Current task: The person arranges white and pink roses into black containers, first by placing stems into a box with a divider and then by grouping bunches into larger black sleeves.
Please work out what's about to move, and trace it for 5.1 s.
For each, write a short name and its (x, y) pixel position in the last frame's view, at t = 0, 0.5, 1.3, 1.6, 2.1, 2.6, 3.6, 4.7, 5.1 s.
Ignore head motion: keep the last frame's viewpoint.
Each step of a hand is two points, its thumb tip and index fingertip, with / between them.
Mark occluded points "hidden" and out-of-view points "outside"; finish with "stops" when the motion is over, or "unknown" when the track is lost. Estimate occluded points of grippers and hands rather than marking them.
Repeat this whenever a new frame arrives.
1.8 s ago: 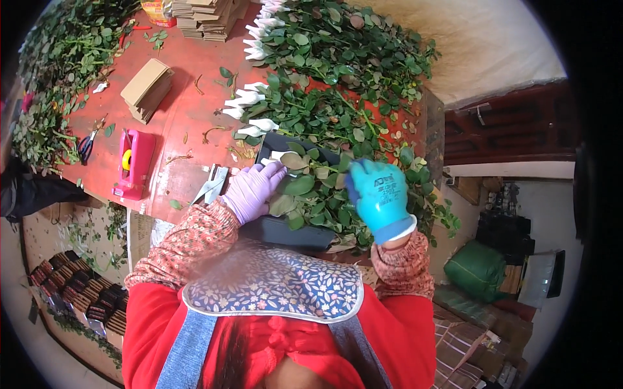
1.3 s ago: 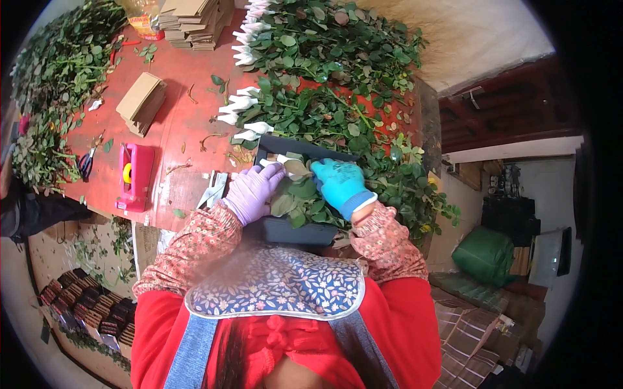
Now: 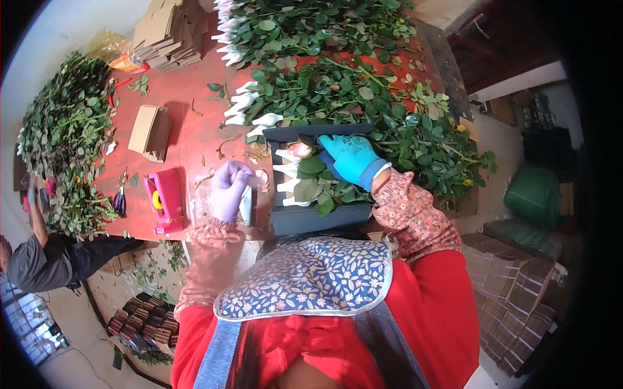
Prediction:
bunch of pink roses: (321, 177) (316, 177) (315, 178) (316, 177) (312, 175) (311, 174) (321, 162) stops
white net bud sleeve: (295, 201) (295, 201) (295, 201) (295, 201) (295, 201) (295, 201) (297, 196) (241, 208) hidden
left hand: (246, 173)/(243, 178) (276, 155)/(272, 160) (275, 167)/(275, 170) (240, 180)/(239, 179) (249, 188)/(248, 191) (219, 246)/(213, 239) (282, 192)/(277, 195) (226, 214)/(226, 216) (215, 259)/(215, 254)
right hand: (325, 154)/(324, 143) (325, 153)/(321, 143) (326, 174)/(318, 166) (323, 180)/(316, 166) (330, 183)/(318, 173) (337, 180)/(324, 164) (323, 194)/(327, 187) (323, 195)/(330, 189) (326, 195)/(333, 191)

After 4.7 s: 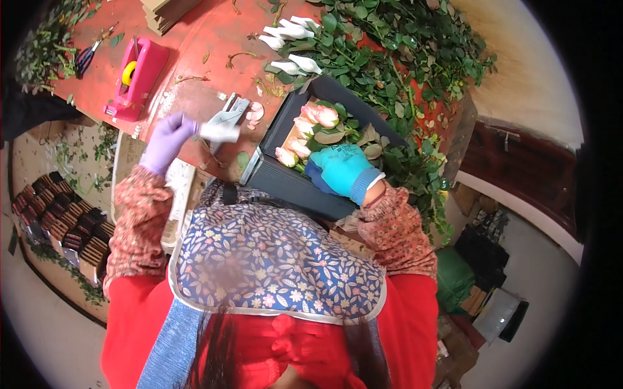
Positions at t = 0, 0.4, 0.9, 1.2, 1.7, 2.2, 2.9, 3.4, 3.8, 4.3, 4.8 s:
bunch of pink roses: (331, 139) (327, 140) (325, 140) (329, 140) (328, 142) (327, 143) (330, 149) (325, 153) (316, 159) (321, 160) (326, 155)
left hand: (196, 129)/(195, 132) (152, 172)/(154, 166) (287, 198)/(288, 166) (289, 190)/(287, 170) (293, 165)/(298, 159) (287, 167)/(298, 158) (291, 164)/(306, 149) (287, 155)/(307, 149) (281, 153)/(304, 150) (296, 148)/(313, 134) (297, 146)/(312, 135)
right hand: (311, 169)/(318, 167) (313, 171)/(320, 171) (321, 160)/(327, 158) (315, 163)/(321, 162) (324, 149)/(332, 145) (328, 151)/(327, 148) (347, 131)/(352, 125) (332, 138)/(334, 125) (328, 137)/(321, 121) (333, 137)/(327, 121) (329, 179)/(330, 172)

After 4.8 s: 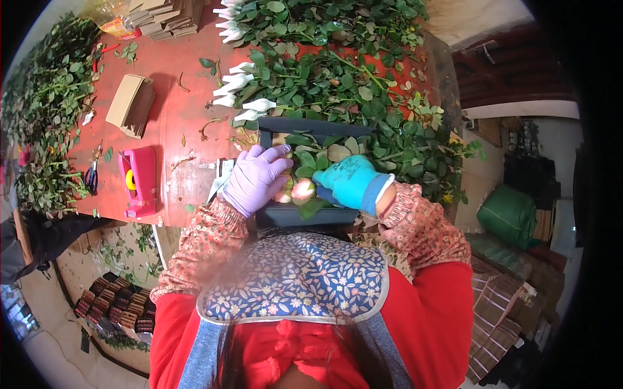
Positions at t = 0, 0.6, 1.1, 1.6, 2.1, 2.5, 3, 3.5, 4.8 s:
bunch of pink roses: (313, 173) (306, 170) (303, 171) (300, 173) (305, 166) (311, 164) (307, 167) (312, 169) (312, 169)
brown cardboard divider: (125, 100) (125, 100) (125, 100) (125, 100) (125, 100) (125, 100) (133, 91) (113, 103) (252, 210)
left hand: (283, 179)/(290, 164) (283, 179)/(291, 163) (278, 164)/(288, 153) (270, 159)/(285, 148) (215, 180)/(218, 169) (165, 170)/(160, 165) (146, 111)/(124, 96) (124, 116)/(123, 97) (258, 179)/(261, 156)
right hand: (327, 192)/(326, 185) (305, 145)/(309, 138) (302, 147)/(303, 139) (296, 152)/(297, 143) (305, 147)/(308, 137) (307, 148)/(309, 135) (317, 155)/(315, 133) (293, 159)/(286, 122) (326, 180)/(322, 159)

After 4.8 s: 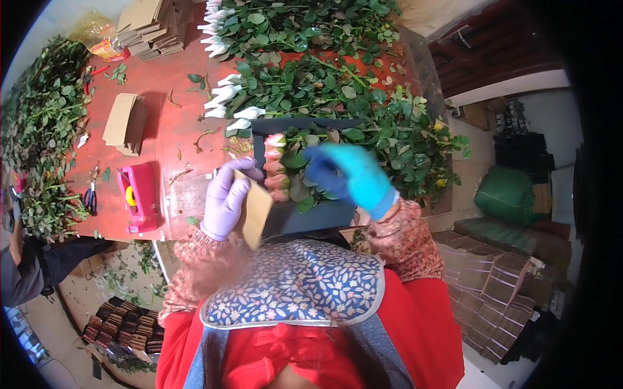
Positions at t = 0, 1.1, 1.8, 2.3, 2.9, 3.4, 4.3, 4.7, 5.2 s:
black bouquet wrapper with clear film: (307, 180) (303, 175) (291, 184) (291, 184) (291, 184) (282, 195) (281, 179) (271, 166) (284, 152)
brown cardboard divider: (254, 209) (266, 193) (309, 170) (290, 176) (271, 172) (268, 163) (251, 140) stops
left hand: (256, 180)/(257, 159) (277, 171)/(274, 152) unknown
right hand: (321, 175)/(315, 156) (364, 139)/(365, 130) (312, 171)/(306, 162) (292, 172)/(283, 165) (263, 162)/(275, 172) (298, 219)/(286, 207) (281, 163)/(285, 156) (273, 132)/(265, 99) (285, 111)/(267, 104)

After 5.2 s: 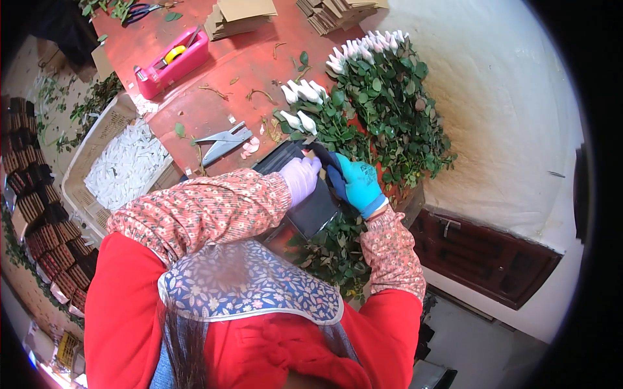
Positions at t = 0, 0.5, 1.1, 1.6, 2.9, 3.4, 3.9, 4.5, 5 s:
black bouquet wrapper with clear film: (304, 193) (302, 188) (294, 186) (298, 184) (298, 186) (296, 185) (301, 185) (287, 184) (292, 182)
grey plier stapler: (225, 142) (225, 142) (225, 142) (225, 142) (244, 133) (243, 144) (249, 150) (215, 153) (223, 171)
left hand: (304, 184)/(306, 174) (280, 175)/(281, 158) (275, 156)/(267, 162) (271, 166)/(256, 162) (213, 130)/(241, 134) (217, 128)/(244, 142) (225, 136)/(231, 132) (196, 142)/(219, 136) (213, 155)/(235, 145)
right hand: (331, 170)/(329, 153) (299, 188)/(298, 166) (296, 183)/(294, 165) (260, 204)/(285, 171) (257, 190)/(271, 165) (254, 188)/(266, 169) (263, 196)/(281, 181) (325, 223)/(327, 209) (332, 215)/(332, 203)

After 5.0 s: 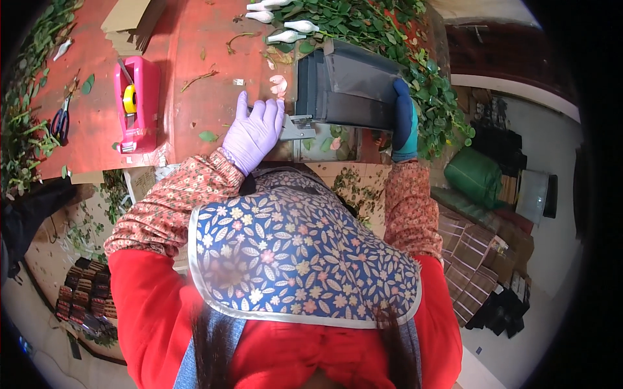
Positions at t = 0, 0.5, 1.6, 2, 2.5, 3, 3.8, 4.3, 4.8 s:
black bouquet wrapper with clear film: (350, 88) (352, 84) (345, 119) (347, 142) (351, 121) (373, 86) (352, 104) (374, 105) (403, 105)
bunch of pink roses: (433, 112) (434, 112) (432, 101) (431, 105) (462, 115) (501, 126) (484, 137) (475, 142) (492, 154)
grey plier stapler: (292, 128) (299, 124) (265, 82) (270, 99) (274, 93) (349, 84) (326, 82) (353, 79) (365, 81)
left hand: (267, 124)/(277, 99) (276, 117)/(288, 94) (258, 100)/(261, 102) (267, 109)/(259, 120) (269, 111)/(282, 108) (357, 109)/(357, 90) (338, 98)/(329, 87) (362, 96)/(352, 86) (370, 82)/(366, 87)
right hand: (403, 91)/(392, 80) (401, 94)/(396, 79) (394, 128)/(390, 113) (399, 151)/(391, 139) (396, 129)/(396, 115) (406, 125)/(410, 105) (435, 114)/(436, 108) (400, 121)/(398, 120) (404, 144)/(403, 91)

